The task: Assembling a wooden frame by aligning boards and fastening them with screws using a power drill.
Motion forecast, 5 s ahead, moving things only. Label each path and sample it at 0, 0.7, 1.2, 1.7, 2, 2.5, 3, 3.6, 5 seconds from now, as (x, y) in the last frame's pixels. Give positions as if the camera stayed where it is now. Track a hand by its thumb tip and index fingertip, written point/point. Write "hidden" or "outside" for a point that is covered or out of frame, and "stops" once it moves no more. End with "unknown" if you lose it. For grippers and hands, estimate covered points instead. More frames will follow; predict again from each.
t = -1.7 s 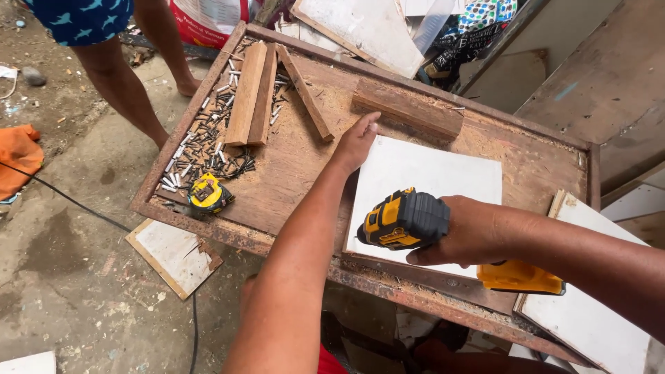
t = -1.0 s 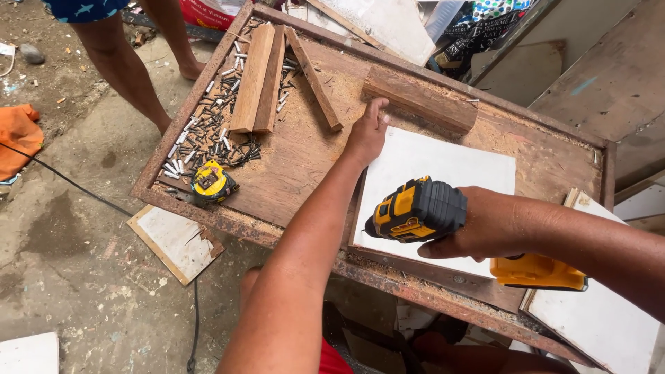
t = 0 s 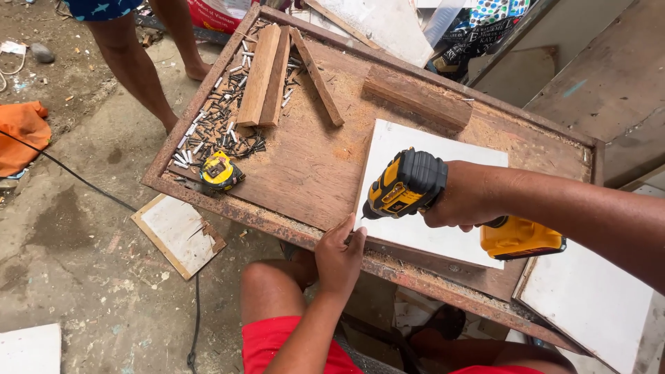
yellow and black cordless drill: (452, 203) (454, 205) (450, 204) (450, 204) (450, 205) (445, 201) (445, 201) (442, 201) (433, 202)

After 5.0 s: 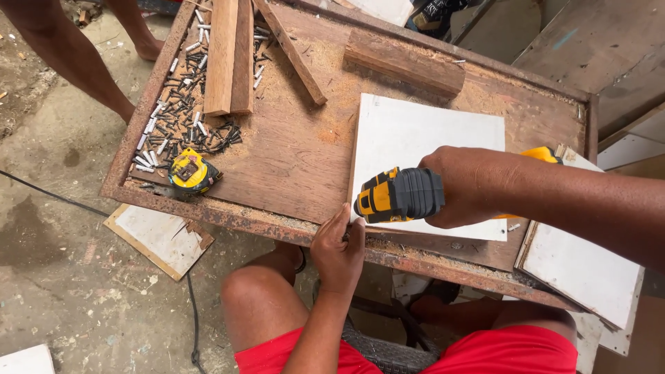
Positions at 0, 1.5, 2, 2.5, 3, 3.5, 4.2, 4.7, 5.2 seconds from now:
yellow and black cordless drill: (442, 193) (592, 246) (608, 260) stops
white rectangular board: (429, 164) (441, 179) (439, 178) (439, 175) (439, 175) (440, 178) (438, 175) (439, 169) (440, 177)
left hand: (359, 222)/(349, 208) (369, 232)/(349, 190) (384, 233)/(351, 181) (373, 231)/(360, 183) (367, 226)/(351, 180) (351, 205)/(348, 181) (354, 205)/(353, 183) (355, 208)/(350, 182) (350, 203)/(354, 181)
right hand: (436, 212)/(432, 211) (574, 257)/(588, 219) (500, 258)/(513, 217) (490, 249)/(493, 210) (505, 251)/(494, 217) (508, 209)/(521, 193) (502, 205)/(510, 186) stops

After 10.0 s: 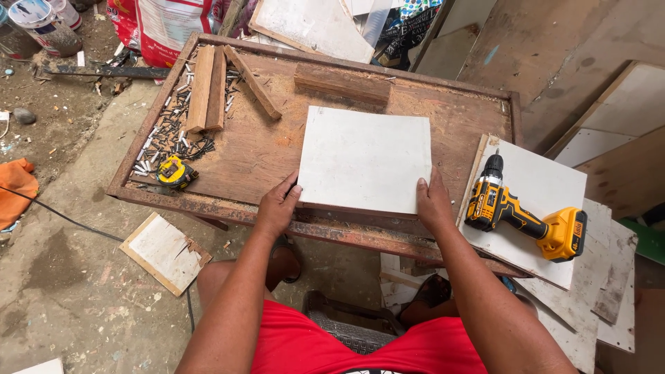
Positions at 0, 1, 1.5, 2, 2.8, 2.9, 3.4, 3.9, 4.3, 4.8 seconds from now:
white rectangular board: (366, 160) (373, 145) (470, 53) (344, 127) (371, 149) (378, 127) (376, 151) (373, 156) stops
left hand: (298, 188)/(299, 172) (301, 167)/(302, 151) (444, 212)/(397, 139) (286, 211)/(279, 199) (263, 119)/(280, 128) (310, 123)/(297, 118) (327, 156)/(309, 145) (324, 159)/(308, 150) (296, 182)/(295, 185) (310, 205)/(296, 193)
right hand: (420, 177)/(430, 165) (434, 166)/(443, 154) (445, 178)/(454, 148) (539, 205)/(519, 185) (456, 193)/(433, 190) (450, 177)/(433, 176) (428, 184)/(432, 180) stops

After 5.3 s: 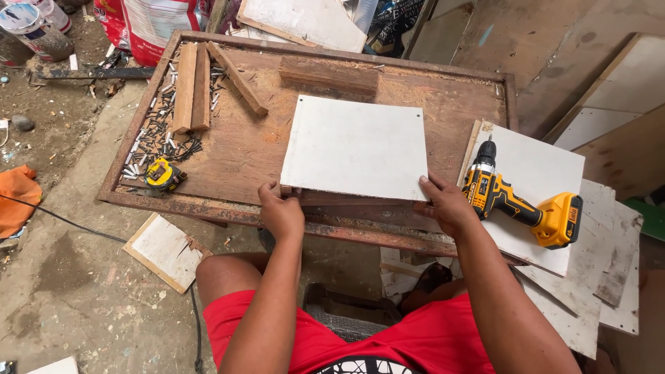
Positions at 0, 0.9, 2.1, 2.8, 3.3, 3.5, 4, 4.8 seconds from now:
left hand: (297, 191)/(276, 186) (346, 211)/(348, 214) (288, 183)/(284, 181) (284, 196)/(284, 186) (292, 191)/(286, 187) (289, 192)/(286, 188) (280, 181)/(283, 186) (304, 201)/(289, 192)
right hand: (421, 177)/(425, 171) (424, 177)/(428, 173) (434, 176)/(437, 169) (415, 207)/(428, 191) (420, 215)/(431, 193) (417, 213)/(429, 191) (420, 207)/(423, 192) (419, 204)/(425, 187)

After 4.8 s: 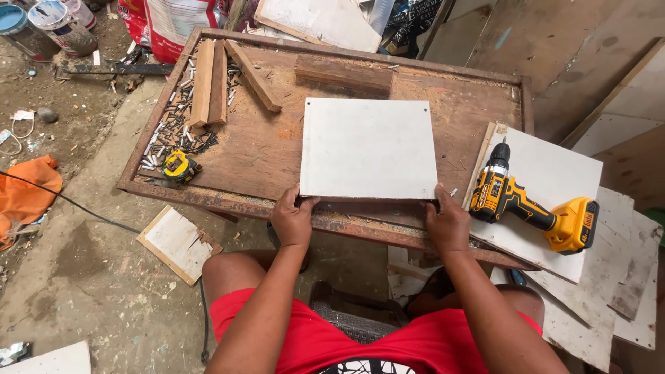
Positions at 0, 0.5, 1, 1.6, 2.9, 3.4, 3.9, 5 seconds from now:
left hand: (315, 199)/(300, 190) (311, 190)/(301, 188) (301, 189)/(304, 189) (306, 189)/(301, 182) (210, 152)/(216, 147) (285, 186)/(287, 185) (275, 217)/(282, 217) (280, 226)/(283, 220)
right hand: (428, 207)/(436, 190) (427, 214)/(445, 185) (428, 216)/(451, 184) (432, 204)/(439, 189) (336, 220)/(325, 188) (338, 221)/(328, 190) (344, 223)/(329, 192) (322, 261)/(316, 229)

